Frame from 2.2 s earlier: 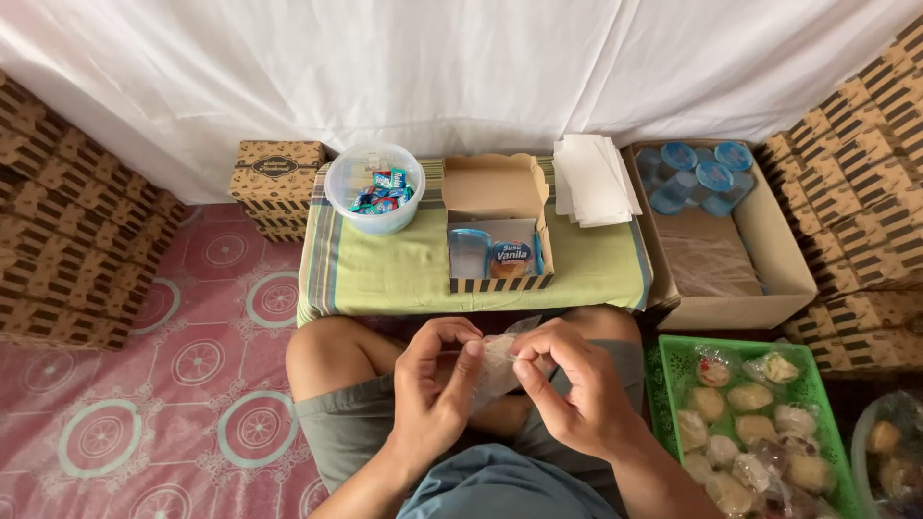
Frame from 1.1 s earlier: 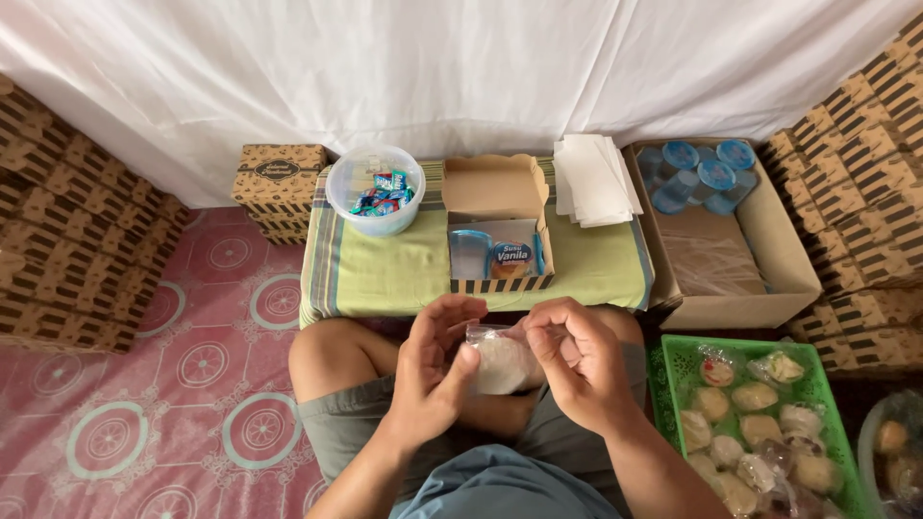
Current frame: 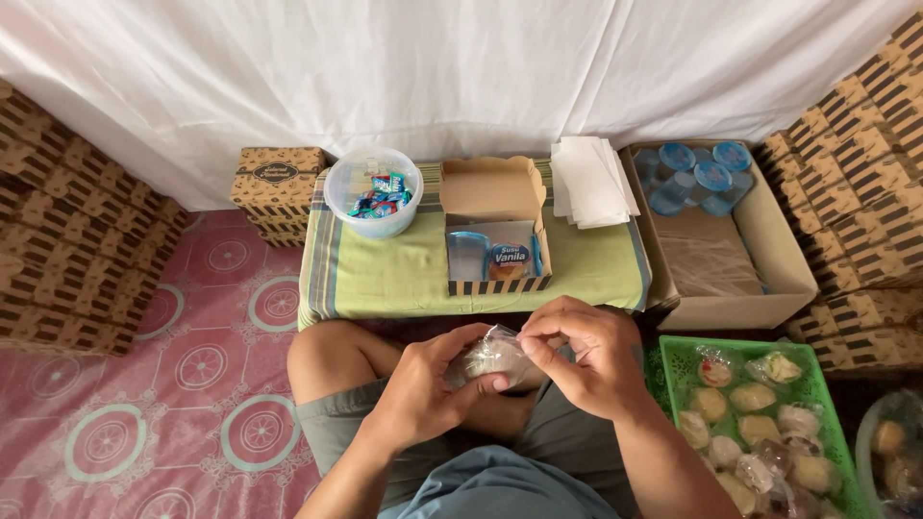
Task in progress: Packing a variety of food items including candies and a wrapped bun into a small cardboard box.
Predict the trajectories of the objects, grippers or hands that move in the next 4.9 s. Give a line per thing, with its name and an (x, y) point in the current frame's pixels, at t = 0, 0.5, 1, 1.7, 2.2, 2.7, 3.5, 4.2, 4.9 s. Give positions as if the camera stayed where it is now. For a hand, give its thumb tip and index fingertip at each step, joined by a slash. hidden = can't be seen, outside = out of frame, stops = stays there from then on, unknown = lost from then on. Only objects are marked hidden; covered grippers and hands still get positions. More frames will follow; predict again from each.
plastic-wrapped white and pink bun: (490, 359) (488, 359) (489, 359) (492, 361) (508, 339) (512, 335) (519, 328) (507, 339) (503, 331)
left hand: (501, 387)/(490, 334) (496, 384)/(490, 327) (497, 383)/(489, 329) (501, 390)/(502, 335) (467, 338)/(469, 334) (473, 360)/(469, 337) (477, 345)/(475, 334) (473, 327)/(475, 320) (462, 361)/(483, 332)
right hand: (525, 346)/(523, 341) (544, 371)/(528, 353) (529, 358)/(526, 347) (530, 352)/(539, 316) (557, 324)/(586, 300) (565, 318)/(591, 303) (571, 316)/(600, 303) (553, 322)/(579, 311) (510, 356)/(514, 353)

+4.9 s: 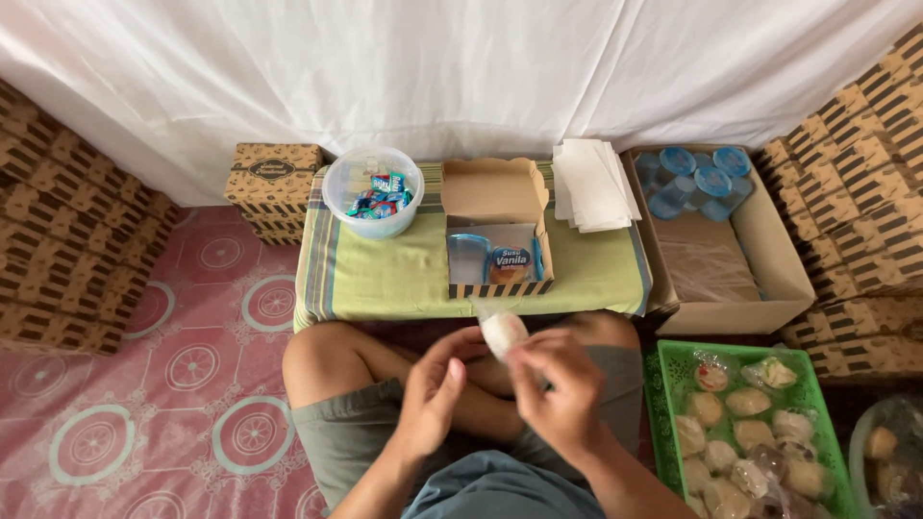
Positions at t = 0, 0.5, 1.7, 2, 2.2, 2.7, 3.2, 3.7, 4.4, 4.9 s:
plastic-wrapped white and pink bun: (503, 333) (515, 340) (519, 249) (517, 229) (515, 228) (519, 230) (518, 230) (518, 229) (518, 227) (516, 214)
left hand: (461, 362)/(483, 333) (485, 335)/(505, 315) (503, 247)/(493, 228) (491, 227)/(488, 199) (489, 220)/(494, 197) (503, 247)/(504, 227) (495, 247)/(501, 226) (499, 256)/(503, 225) (496, 265)/(499, 230) (410, 192)/(414, 184)
right hand: (510, 359)/(514, 356) (544, 337)/(555, 283) (535, 252)/(542, 242) (527, 227)/(549, 207) (532, 232)/(549, 203) (534, 254)/(529, 222) (532, 249)/(529, 219) (528, 246)/(532, 219) (536, 246)/(538, 221) (581, 240)/(590, 236)

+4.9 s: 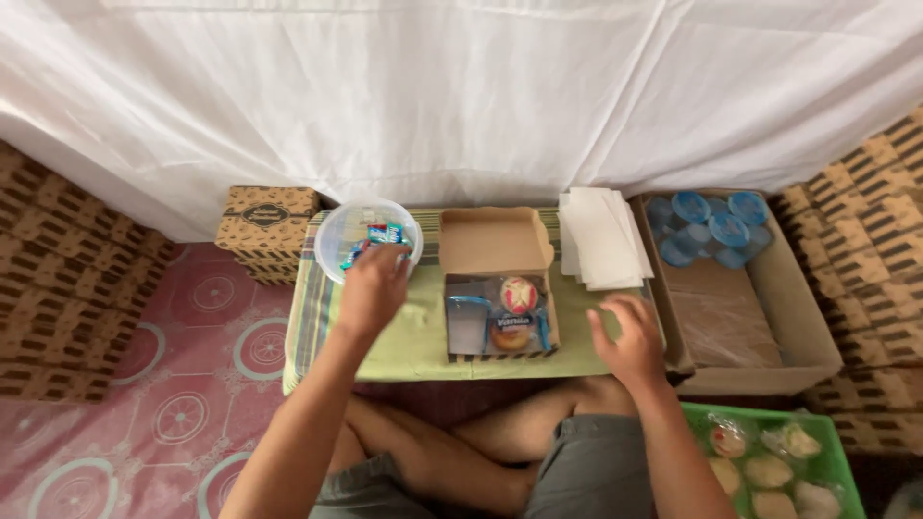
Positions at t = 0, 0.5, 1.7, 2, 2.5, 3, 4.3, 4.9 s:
blue and red wrapped candy: hidden hidden (496, 356) (498, 362) (513, 362) (516, 324) stops
left hand: (407, 261)/(412, 252) (379, 260)/(377, 251) (490, 369)/(498, 363) (495, 365)/(489, 362) (504, 361)/(505, 363) (500, 325)/(490, 321) (501, 294)/(492, 281) (448, 249)/(452, 256)
right hand: (591, 312)/(600, 308) (607, 330)/(607, 327) (519, 359)/(510, 347) (510, 365)/(511, 362) (523, 366)/(525, 360) (529, 326)/(536, 325) (551, 296)/(554, 277) (548, 243)/(546, 240)

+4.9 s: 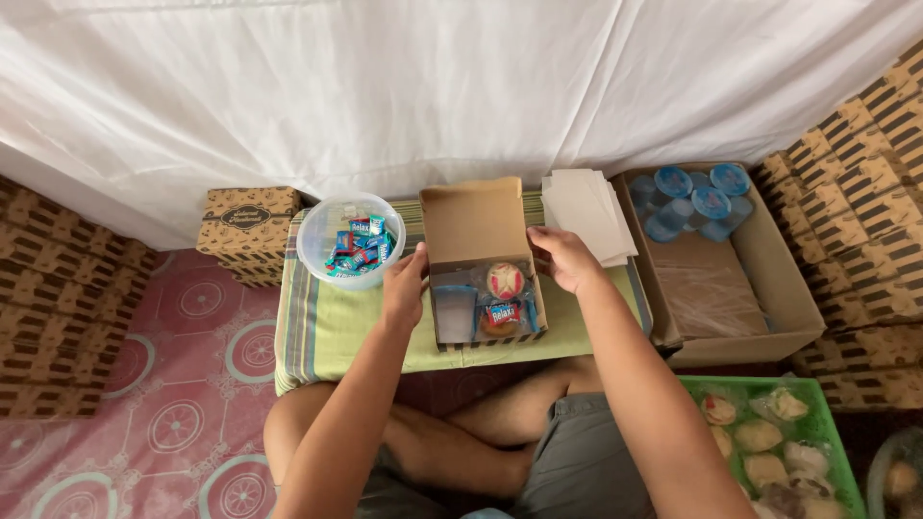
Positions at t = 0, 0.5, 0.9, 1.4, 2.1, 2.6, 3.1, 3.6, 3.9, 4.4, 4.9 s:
small patterned cardboard box: (483, 284) (484, 284) (483, 296) (482, 307) (483, 313) (480, 311) (486, 314) (480, 312) (481, 313) (476, 313) (484, 313)
left hand: (424, 243)/(430, 249) (448, 249)/(436, 243) (417, 278)/(427, 259) (456, 336)/(451, 283) (495, 353)/(461, 276) (480, 350)/(445, 271) (434, 327)/(456, 293) (459, 317)/(425, 286) (461, 319)/(427, 288) (457, 314)/(426, 289) (459, 318)/(431, 294)
right hand: (525, 230)/(524, 227) (526, 241)/(529, 226) (541, 274)/(535, 254) (523, 292)/(517, 274) (505, 322)/(508, 282) (510, 346)/(515, 283) (434, 350)/(430, 309) (525, 269)/(529, 262) (493, 268)/(494, 265) (429, 274)/(429, 272) (518, 296)/(529, 284)

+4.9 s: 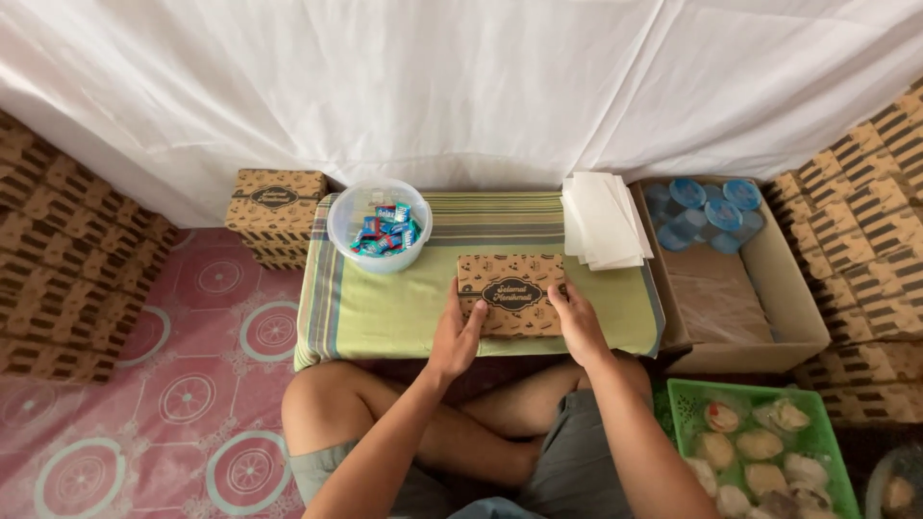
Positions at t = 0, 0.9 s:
small patterned cardboard box: (511, 294) (235, 317)
left hand: (486, 299)/(456, 278) (225, 360)/(236, 355)
right hand: (542, 282)/(550, 273) (519, 369)/(521, 336)

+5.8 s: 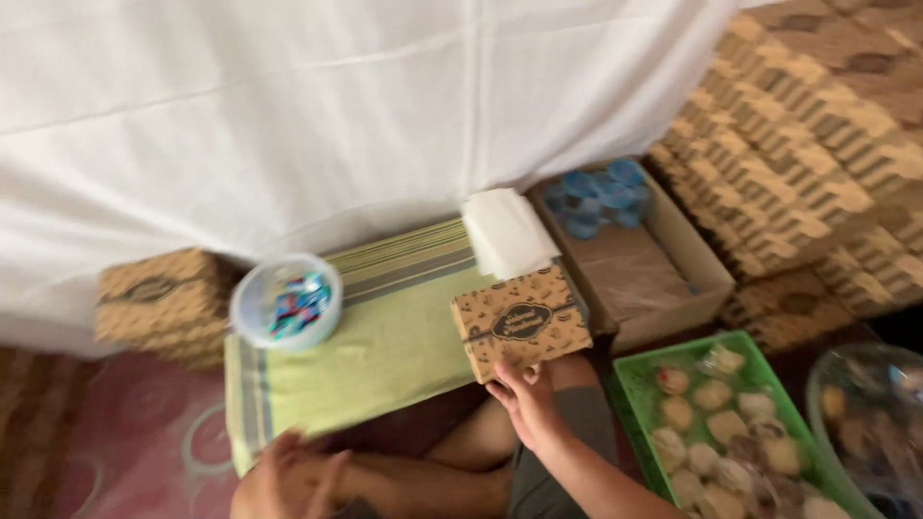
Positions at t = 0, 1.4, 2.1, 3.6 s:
small patterned cardboard box: (521, 323) (446, 321) (447, 318) (477, 383)
right hand: (506, 371)/(519, 358) (491, 369)/(509, 346) (487, 365)/(506, 335) (538, 394)/(535, 356)

